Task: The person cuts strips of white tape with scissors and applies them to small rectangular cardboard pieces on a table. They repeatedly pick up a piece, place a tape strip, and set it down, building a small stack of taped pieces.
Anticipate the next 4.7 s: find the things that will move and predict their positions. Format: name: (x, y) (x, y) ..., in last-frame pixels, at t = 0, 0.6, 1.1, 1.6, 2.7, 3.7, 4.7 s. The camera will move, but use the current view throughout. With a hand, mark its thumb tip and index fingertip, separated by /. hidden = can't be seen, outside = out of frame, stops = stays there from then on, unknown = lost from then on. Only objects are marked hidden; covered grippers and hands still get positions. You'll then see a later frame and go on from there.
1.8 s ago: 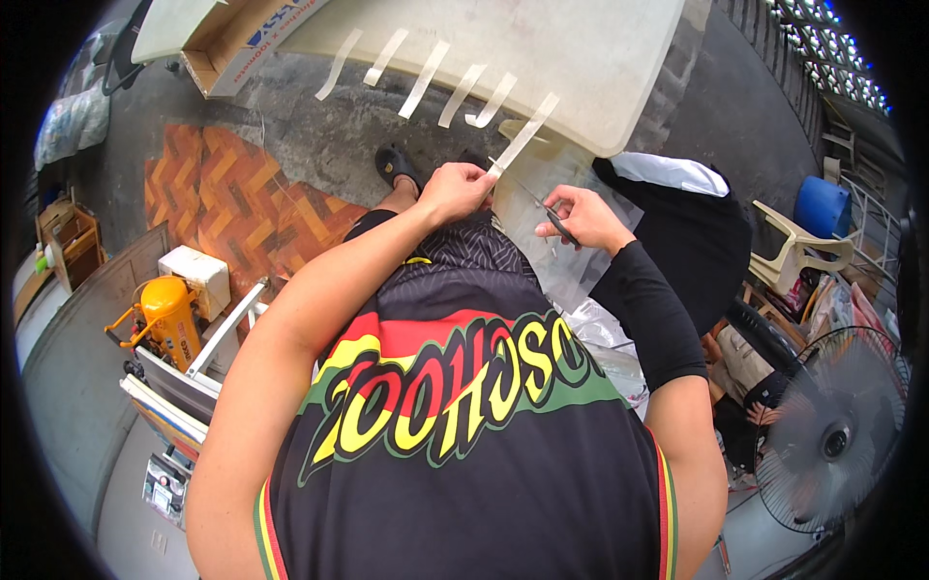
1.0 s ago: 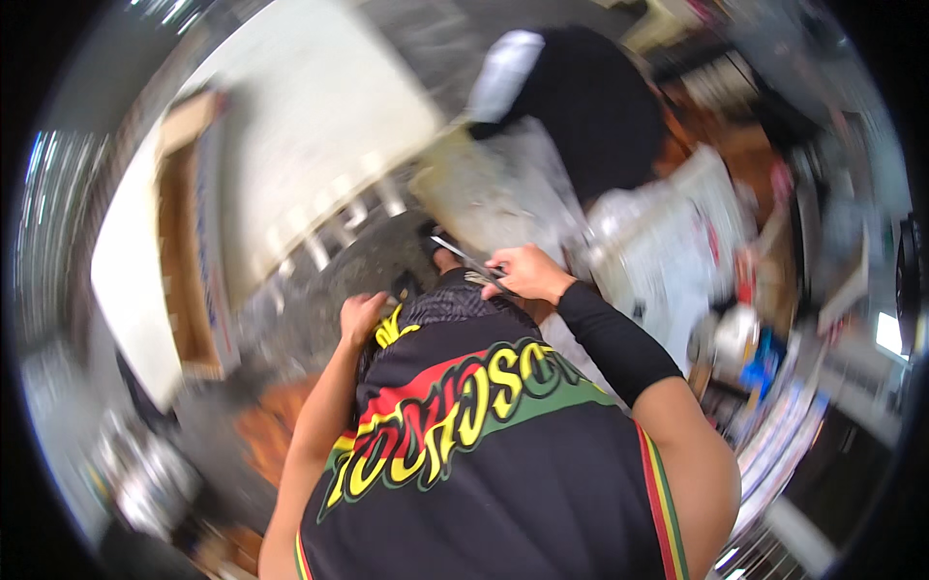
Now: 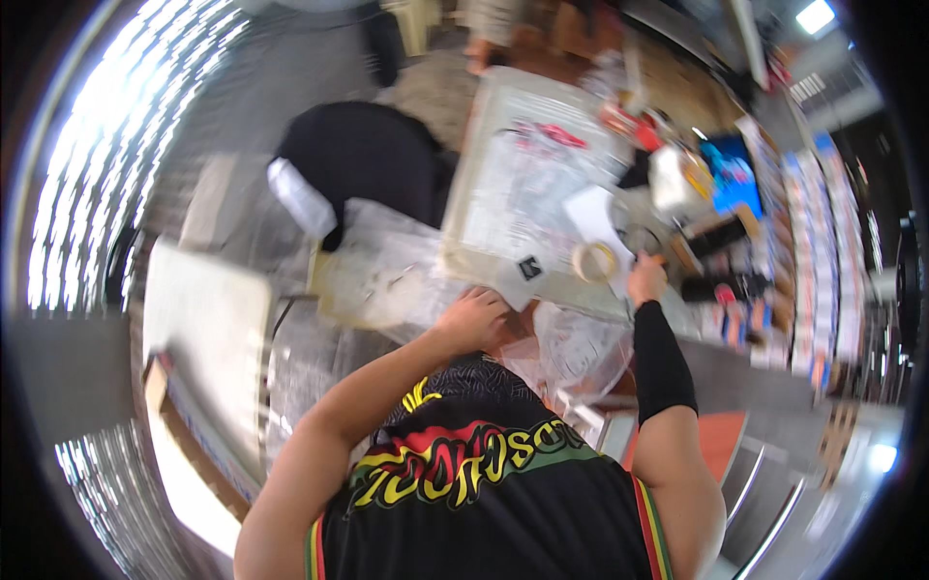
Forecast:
long open cardboard box: (196, 442) (200, 473) (224, 454) stops
small rectangular cardboard piece: (155, 386) (155, 386) (155, 386) (202, 406) (187, 382) (222, 314) (251, 305)
strip of white tape: (275, 354) (275, 354) (275, 354) (273, 349) (234, 395) (279, 349) (255, 333)
left hand: (499, 325)/(502, 313) (250, 497)/(243, 497) (260, 524)/(253, 519) (198, 404)/(208, 407) (194, 394)/(200, 400) (219, 332)/(225, 330) (270, 343)/(276, 338)
right hand: (635, 263)/(639, 256) (389, 261)/(387, 249) (311, 320)/(316, 301) (306, 333)/(311, 333) (259, 371)/(271, 369) (311, 322)/(319, 318) (287, 311)/(293, 308)

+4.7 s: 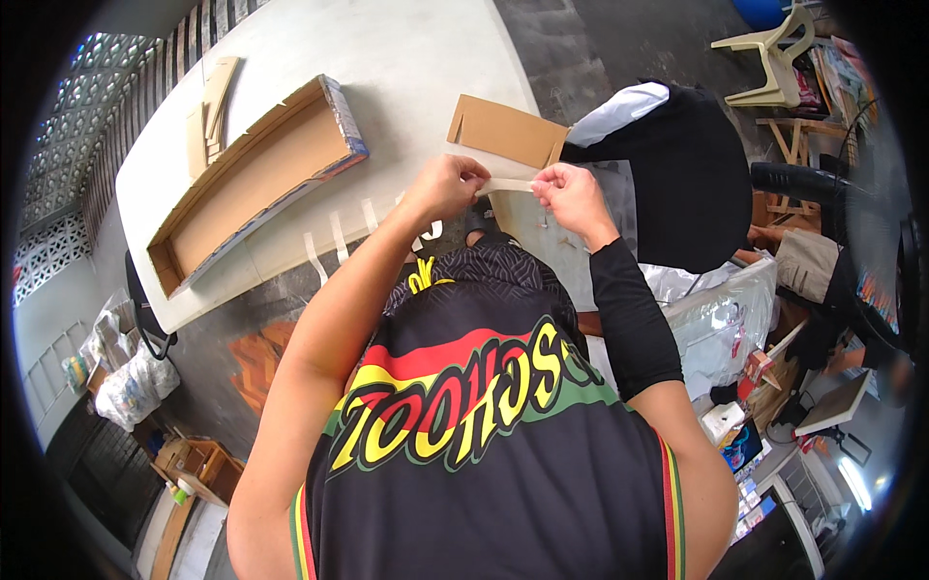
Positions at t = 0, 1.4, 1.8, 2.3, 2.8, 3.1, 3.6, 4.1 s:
strip of white tape: (508, 184) (499, 162) (498, 160) (498, 160) (498, 160) (501, 159) (512, 163) (505, 159)
left hand: (479, 182)/(484, 180) (455, 151)/(433, 143) (457, 150)/(435, 145) (453, 149)/(433, 142) (457, 148)/(437, 142) (463, 144)/(443, 141) (487, 183)/(508, 158) (467, 168)/(491, 146)
right hand: (532, 185)/(537, 187) (538, 169)/(551, 165) stops

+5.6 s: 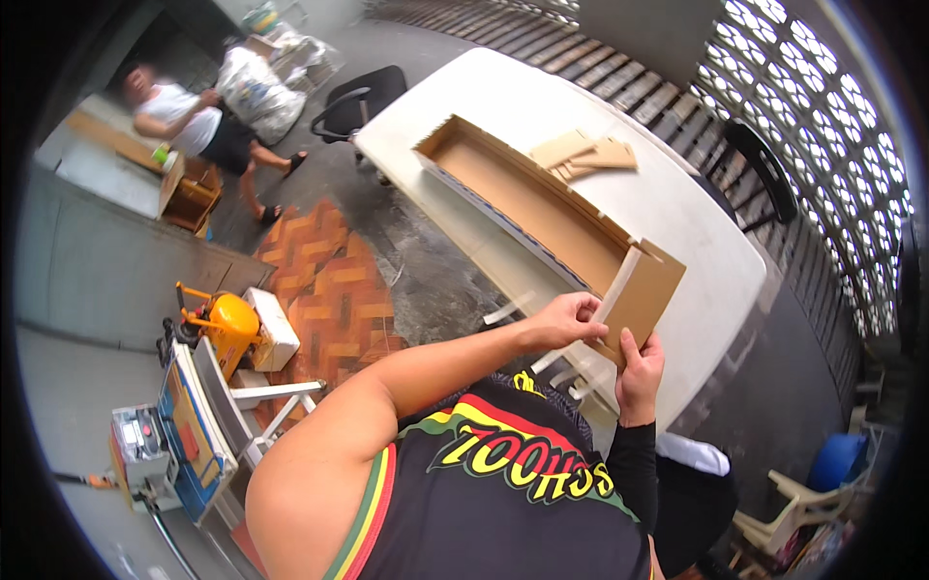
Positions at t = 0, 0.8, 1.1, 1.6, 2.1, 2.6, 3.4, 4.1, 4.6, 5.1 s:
long open cardboard box: (525, 207) (525, 207) (525, 207) (525, 207) (538, 212) (473, 147) (430, 132) stops
small rectangular cardboard piece: (640, 300) (576, 302) (581, 308) (589, 310) (677, 360) stops
small rectangular cardboard piece: hidden hidden hidden hidden hidden (534, 222) (575, 235) (622, 319) (632, 373) (638, 370)
strip of white tape: (617, 286) (550, 312) (551, 315) (562, 307) (664, 350) (671, 358) stops
strip of white tape: (588, 382) (588, 382) (588, 382) (588, 382) (588, 382) (588, 382) (588, 382) (592, 382) (593, 396) (604, 396)
left hand: (605, 327)/(608, 318) (579, 262)/(577, 267) (579, 254)/(572, 269) (592, 283)/(593, 283) (521, 230)/(529, 227) (454, 164)/(458, 166) (565, 294)/(574, 271) (589, 321)/(608, 302) (600, 363)/(627, 352) (589, 370)/(585, 371)
right hand: (627, 332)/(631, 320) (576, 332)/(578, 323) (577, 335)/(580, 328) (584, 335)/(588, 327) (675, 378)/(684, 374) (660, 401)/(685, 399) (601, 418)/(603, 420) (582, 394)/(577, 398) (581, 419)/(583, 425) (604, 409)/(608, 409)

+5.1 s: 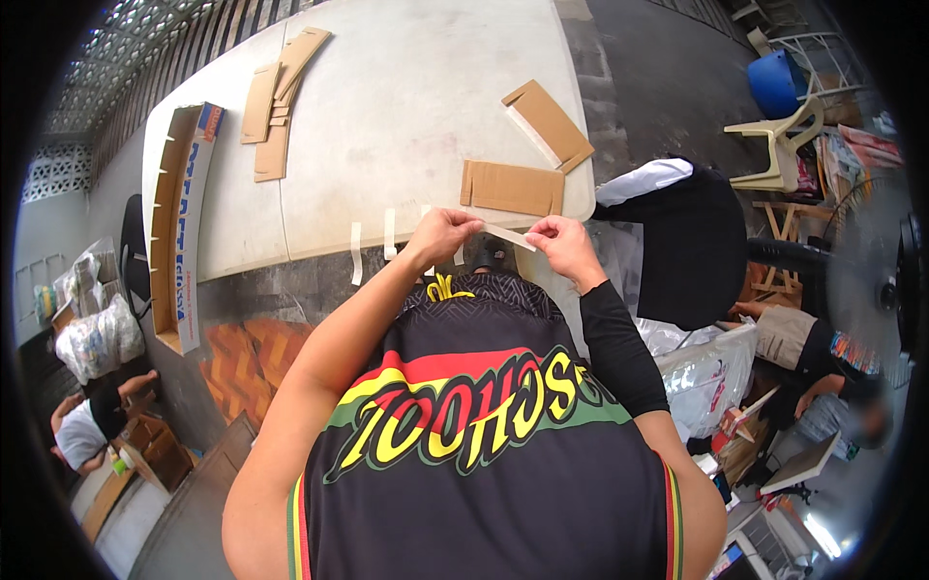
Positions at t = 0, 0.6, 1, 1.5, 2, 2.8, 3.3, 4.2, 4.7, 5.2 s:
strip of white tape: (508, 236) (510, 244) (500, 207) (484, 206) (482, 208) (498, 208) (505, 210) (503, 211) (506, 211) (513, 208)
left hand: (478, 223)/(478, 225) (495, 246)/(490, 245) (435, 202)/(414, 176) (458, 206)/(439, 178) (459, 206)/(439, 177) (467, 203)/(441, 176) (466, 203)/(438, 178) (464, 197)/(437, 176) stops
right hand: (529, 236)/(533, 231) (514, 245)/(513, 242) (503, 204)/(513, 209) (488, 204)/(498, 208) (488, 204)/(499, 208) (516, 207)/(522, 211) (540, 205)/(544, 212) (528, 218)/(534, 222) (529, 219)/(532, 223) (538, 219)/(546, 223)

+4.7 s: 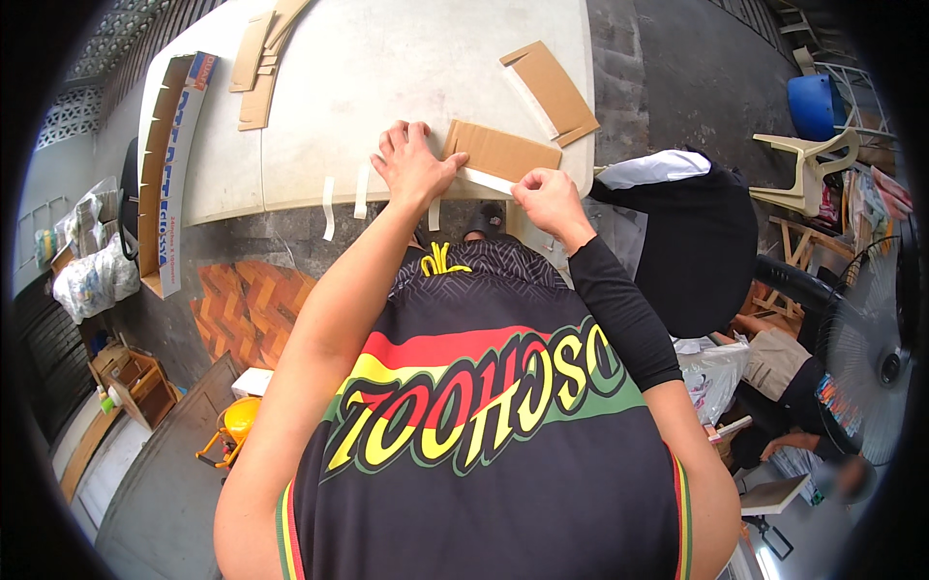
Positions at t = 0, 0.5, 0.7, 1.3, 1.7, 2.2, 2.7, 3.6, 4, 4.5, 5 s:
left hand: (458, 159)/(424, 132) (455, 155)/(425, 130) (446, 175)/(429, 173) (465, 179)/(464, 189) stops

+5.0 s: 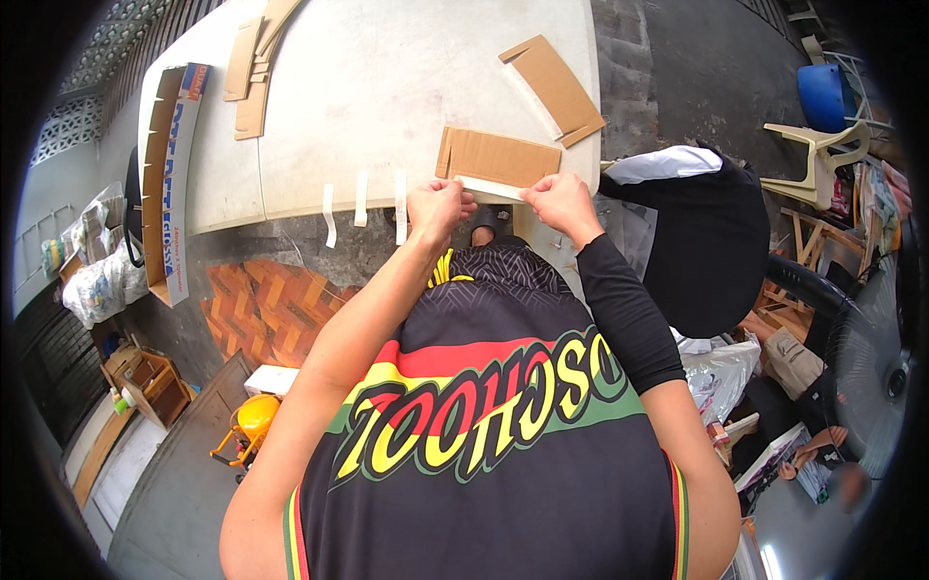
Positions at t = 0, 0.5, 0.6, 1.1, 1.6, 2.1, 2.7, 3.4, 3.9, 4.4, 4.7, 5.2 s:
small rectangular cardboard piece: (498, 159) (498, 159) (498, 159) (498, 159) (498, 159) (500, 162) (496, 155) (491, 154) (492, 154) (506, 154) (563, 56) (549, 46)
strip of white tape: (489, 187) (490, 187) (490, 188) (490, 188) (499, 189) (504, 190) (511, 193) (505, 188) (486, 183) (502, 180) (548, 71) (535, 58)
left hand: (460, 180)/(464, 188) (461, 178)/(464, 188) (461, 178)/(464, 188) (463, 178)/(464, 191) (470, 175)/(465, 192) (470, 174)/(464, 192) (497, 209)/(493, 173) (465, 206)/(490, 175) (430, 203)/(440, 166) outside outside outside
right hand: (523, 195)/(534, 199) (524, 196)/(533, 201) (524, 197)/(533, 203) (525, 192)/(537, 200) (527, 196)/(539, 199) (540, 173)/(569, 182) (515, 181)/(549, 159) (515, 177)/(541, 162) (517, 178)/(541, 162) (541, 167)/(550, 139) (595, 74)/(591, 68) (566, 76)/(573, 69)

